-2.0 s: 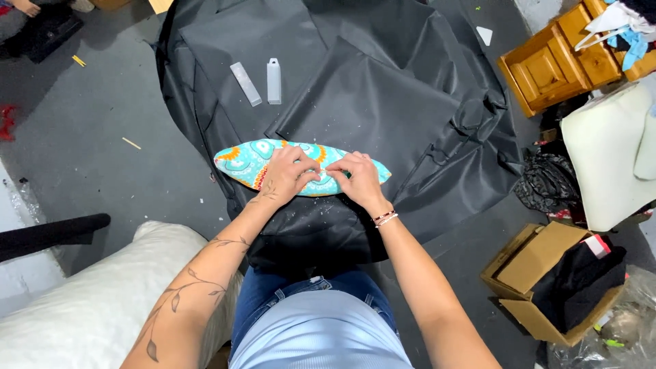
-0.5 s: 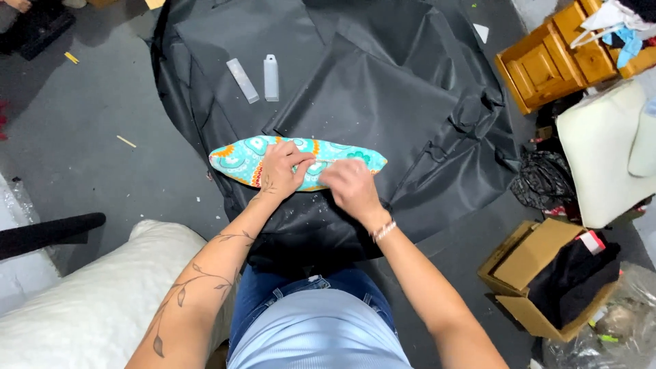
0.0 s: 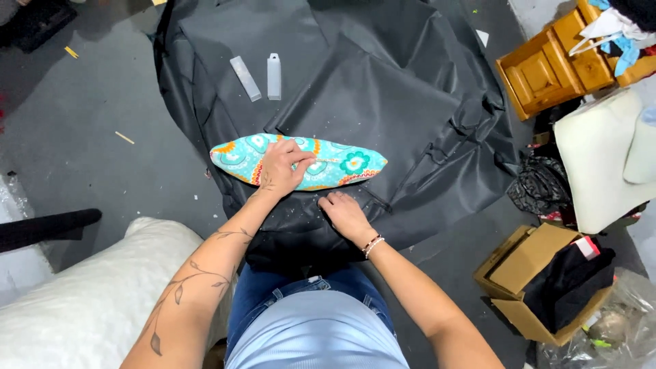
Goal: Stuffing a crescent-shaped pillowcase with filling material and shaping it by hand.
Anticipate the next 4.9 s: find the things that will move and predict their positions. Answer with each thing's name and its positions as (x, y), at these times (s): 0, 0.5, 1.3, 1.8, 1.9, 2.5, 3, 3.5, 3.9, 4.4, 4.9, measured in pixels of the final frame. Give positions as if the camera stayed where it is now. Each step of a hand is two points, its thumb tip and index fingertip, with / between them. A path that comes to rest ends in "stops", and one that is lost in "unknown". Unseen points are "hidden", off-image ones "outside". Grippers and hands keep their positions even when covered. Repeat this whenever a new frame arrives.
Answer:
turquoise patterned crescent pillow: (299, 162) (298, 161) (299, 158) (301, 159) (301, 158) (304, 159) (301, 160) (300, 159) (316, 173) (328, 179) (326, 179)
left hand: (312, 157)/(313, 160) (312, 156)/(313, 155) (313, 155)/(313, 154) (314, 157)/(315, 155) (314, 157)/(316, 156) (314, 153)/(315, 154) (310, 152)/(319, 160) (307, 143)/(320, 149) (287, 179)/(290, 159) (326, 191)/(327, 176) (311, 197)/(317, 176)
right hand: (326, 209)/(322, 204) (326, 166)/(328, 168) (319, 164)/(326, 177) (326, 160)/(327, 162) (325, 162)/(328, 163) (332, 160)/(330, 158) (325, 161)/(327, 158) (322, 160)/(324, 146) (339, 170)/(340, 170) (349, 179)/(349, 178) (336, 180)/(332, 176)

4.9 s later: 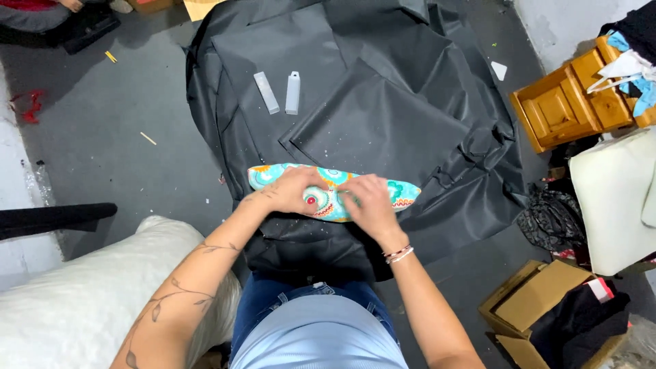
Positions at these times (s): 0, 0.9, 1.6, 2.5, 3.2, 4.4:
turquoise patterned crescent pillow: (333, 194) (332, 185) (334, 188) (327, 194) (342, 187) (353, 179)
left hand: (317, 210)/(325, 190) (312, 213)/(311, 173) (320, 196)/(319, 190) (307, 191)/(306, 213) (303, 166)/(296, 169) (312, 210)/(321, 177)
right hand: (342, 195)/(338, 191) (320, 196)/(315, 188) (307, 208)/(302, 200) (284, 227)/(305, 222) (305, 192)/(314, 200) (329, 202)/(333, 184)

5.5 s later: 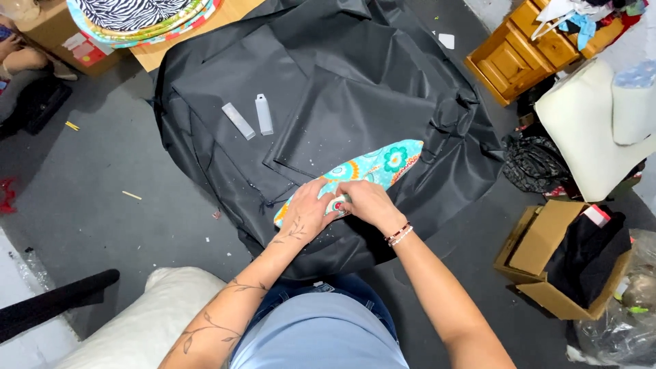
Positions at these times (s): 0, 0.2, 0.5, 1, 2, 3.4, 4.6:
turquoise patterned crescent pillow: (348, 181) (350, 184) (346, 181) (346, 184) (349, 187) (358, 191) (358, 189)
left hand: (335, 214)/(331, 198) (340, 211)/(333, 200) (336, 208)/(328, 201) (336, 209)/(325, 198) (331, 190)/(337, 186) (350, 207)/(345, 210) (344, 196)/(342, 198)
right hand: (344, 210)/(345, 199) (344, 212)/(339, 202) (345, 204)/(337, 189) (352, 196)/(345, 191) (355, 178)/(357, 175) (350, 201)/(349, 200) (360, 192)/(360, 189)

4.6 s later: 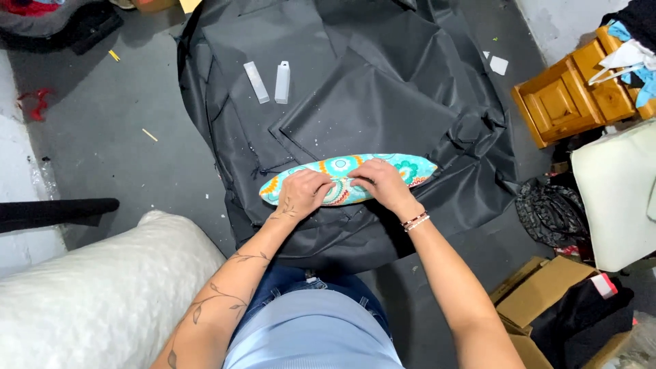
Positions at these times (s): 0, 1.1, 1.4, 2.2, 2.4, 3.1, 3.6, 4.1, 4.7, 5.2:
turquoise patterned crescent pillow: (347, 179) (341, 178) (341, 177) (342, 178) (342, 178) (335, 190) (320, 197) (316, 188) (317, 196) (302, 192)
left hand: (331, 182)/(329, 183) (320, 184)/(316, 175) (316, 182)/(315, 178) (317, 177)/(312, 172) (316, 177)/(309, 170) (303, 175)/(297, 178) (306, 187)/(303, 186) (301, 178)/(302, 177) (293, 191)/(287, 197) (287, 178)/(282, 189)
right hand: (349, 182)/(349, 179) (332, 178)/(334, 176) (333, 177)/(333, 176) (333, 176)/(333, 176) (334, 174)/(334, 174) (326, 180)/(324, 176) (310, 187)/(310, 183) (305, 175)/(304, 165) (248, 95)/(262, 87) (253, 92)/(264, 88)

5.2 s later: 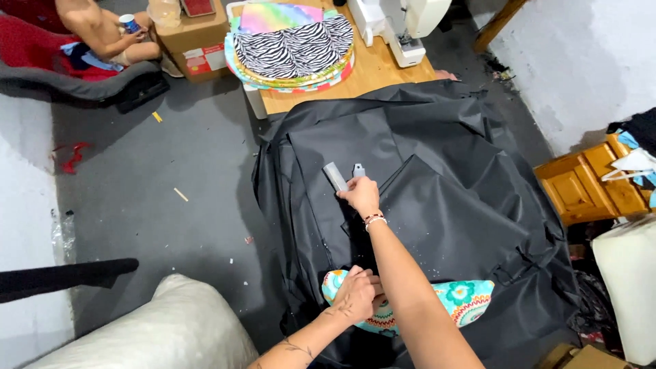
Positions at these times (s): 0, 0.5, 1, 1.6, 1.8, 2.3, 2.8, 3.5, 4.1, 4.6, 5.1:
turquoise patterned crescent pillow: (400, 307) (398, 309) (401, 310) (404, 310) (406, 310) (402, 302) (408, 308) (409, 311) (409, 313) (411, 315) (413, 317)
translucent plastic pin case: (336, 178) (333, 175) (336, 174) (343, 162) stops
left hand: (382, 290)/(377, 301) (377, 291)/(375, 302) (386, 290)/(378, 302) (384, 291)/(382, 301) (383, 290)/(385, 297) (384, 291)/(380, 291) (388, 292)/(388, 291) (390, 293)/(390, 289) (392, 295)/(393, 291) (391, 302)/(392, 295) (394, 304)/(397, 300)
right hand: (338, 195)/(347, 190) (332, 192)/(342, 187) (337, 189)/(345, 185) (352, 165)/(358, 148) (341, 193)/(342, 183) (338, 199)/(340, 197) (409, 297)/(411, 294) (405, 301)/(411, 302) (404, 307)/(405, 301) (403, 305)/(403, 303) (406, 313)/(408, 309)

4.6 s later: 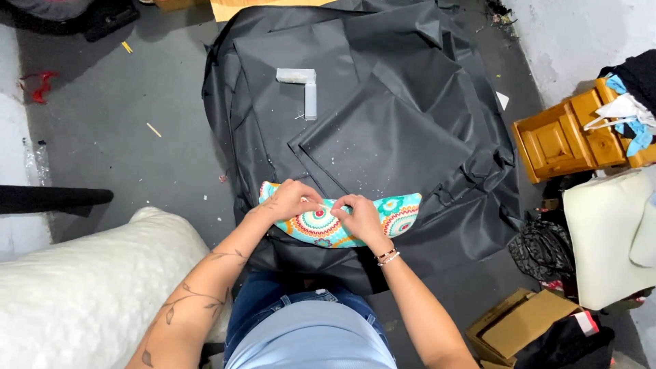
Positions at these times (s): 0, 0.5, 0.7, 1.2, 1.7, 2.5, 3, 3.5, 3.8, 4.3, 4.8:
turquoise patterned crescent pillow: (339, 221) (340, 223) (338, 225) (339, 225) (340, 226) (340, 232) (339, 233) (339, 226) (334, 213) (322, 202) (329, 127)
left hand: (320, 208)/(322, 203) (323, 210)/(328, 209) (324, 211)/(330, 212) (324, 211)/(330, 213) (327, 214)/(333, 214) (327, 217)/(333, 219) (307, 241)/(304, 221) (304, 214)/(301, 211) (288, 189)/(267, 168) (288, 183)/(275, 167) (332, 167)/(303, 129)
right hand: (332, 212)/(333, 211) (333, 219)/(336, 215) (330, 220)/(335, 216) (329, 219)/(335, 216) (331, 220)/(336, 218) (328, 228)/(338, 216) (341, 220)/(339, 219) (372, 208)/(409, 179) (379, 197)/(402, 191) (371, 219)/(385, 200) (360, 209)/(372, 187)

